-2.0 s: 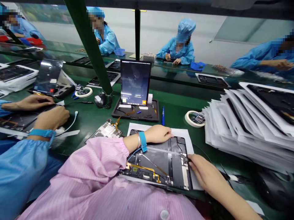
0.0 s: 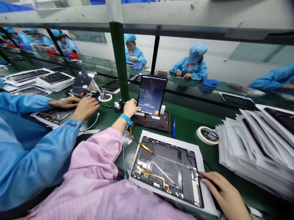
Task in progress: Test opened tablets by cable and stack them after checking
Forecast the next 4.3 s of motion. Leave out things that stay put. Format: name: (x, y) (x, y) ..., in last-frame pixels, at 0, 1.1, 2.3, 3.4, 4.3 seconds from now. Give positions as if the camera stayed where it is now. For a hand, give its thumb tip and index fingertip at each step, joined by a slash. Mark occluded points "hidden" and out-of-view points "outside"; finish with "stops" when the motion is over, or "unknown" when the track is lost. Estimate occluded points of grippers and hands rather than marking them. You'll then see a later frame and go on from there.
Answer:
black test cable with plug: (201, 176) (202, 175) hidden (207, 177) (196, 177)
left hand: (140, 107)/(137, 104) (143, 92)/(143, 93) (185, 149)/(174, 150) stops
right hand: (203, 180)/(200, 174) (203, 180)/(200, 173) (208, 168)/(204, 152) (206, 179)/(199, 175) (194, 178)/(198, 184)

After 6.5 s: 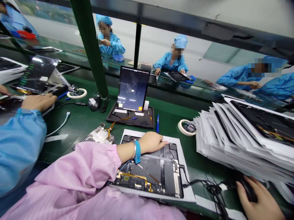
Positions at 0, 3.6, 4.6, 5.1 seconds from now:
left hand: (171, 144)/(159, 144) (170, 143)/(159, 145) (169, 144)/(158, 147) (145, 113)/(144, 113)

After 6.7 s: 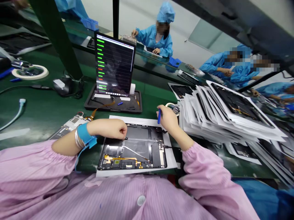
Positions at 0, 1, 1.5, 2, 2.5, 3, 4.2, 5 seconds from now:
opened black tablet on white sheet: (134, 147) (137, 142) (168, 69) (98, 72) stops
opened black tablet on white sheet: (181, 91) (181, 91) (176, 88) (173, 87) (162, 81) (146, 121) (136, 143) (136, 143)
blue pen: (159, 116) (143, 107) stops
orange flex ribbon cable: (124, 137) (116, 109) (112, 93) (115, 103) (114, 103) hidden (120, 132) hidden
left hand: (124, 139)/(121, 140) (126, 113)/(125, 115) (121, 95)/(120, 97) (124, 102)/(125, 104) (124, 102)/(125, 104) (111, 92)/(111, 94) (121, 131)/(122, 133) (128, 125)/(128, 121)
right hand: (159, 113)/(156, 110) (141, 121)/(145, 122) (174, 77)/(169, 82) (169, 90)/(172, 89) (165, 84)/(167, 82) (151, 151)/(150, 147) (126, 133)/(127, 133) (128, 128)/(127, 127)

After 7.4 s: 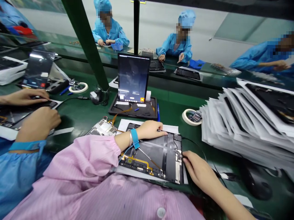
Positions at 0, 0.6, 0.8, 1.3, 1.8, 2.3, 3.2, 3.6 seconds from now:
left hand: (169, 135)/(161, 133) (167, 135)/(160, 133) (167, 135)/(160, 133) (167, 135)/(160, 133) (125, 95)/(126, 91) (124, 99)/(121, 95) (126, 79)/(125, 78) (135, 80)/(122, 73)

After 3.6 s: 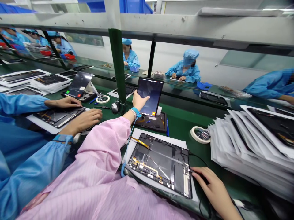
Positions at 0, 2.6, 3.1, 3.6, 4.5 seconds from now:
black test cable with plug: (193, 170) (191, 168) (191, 168) (204, 165) (192, 169)
left hand: (149, 97)/(139, 91) (181, 146)/(173, 145) (181, 146)/(172, 146) stops

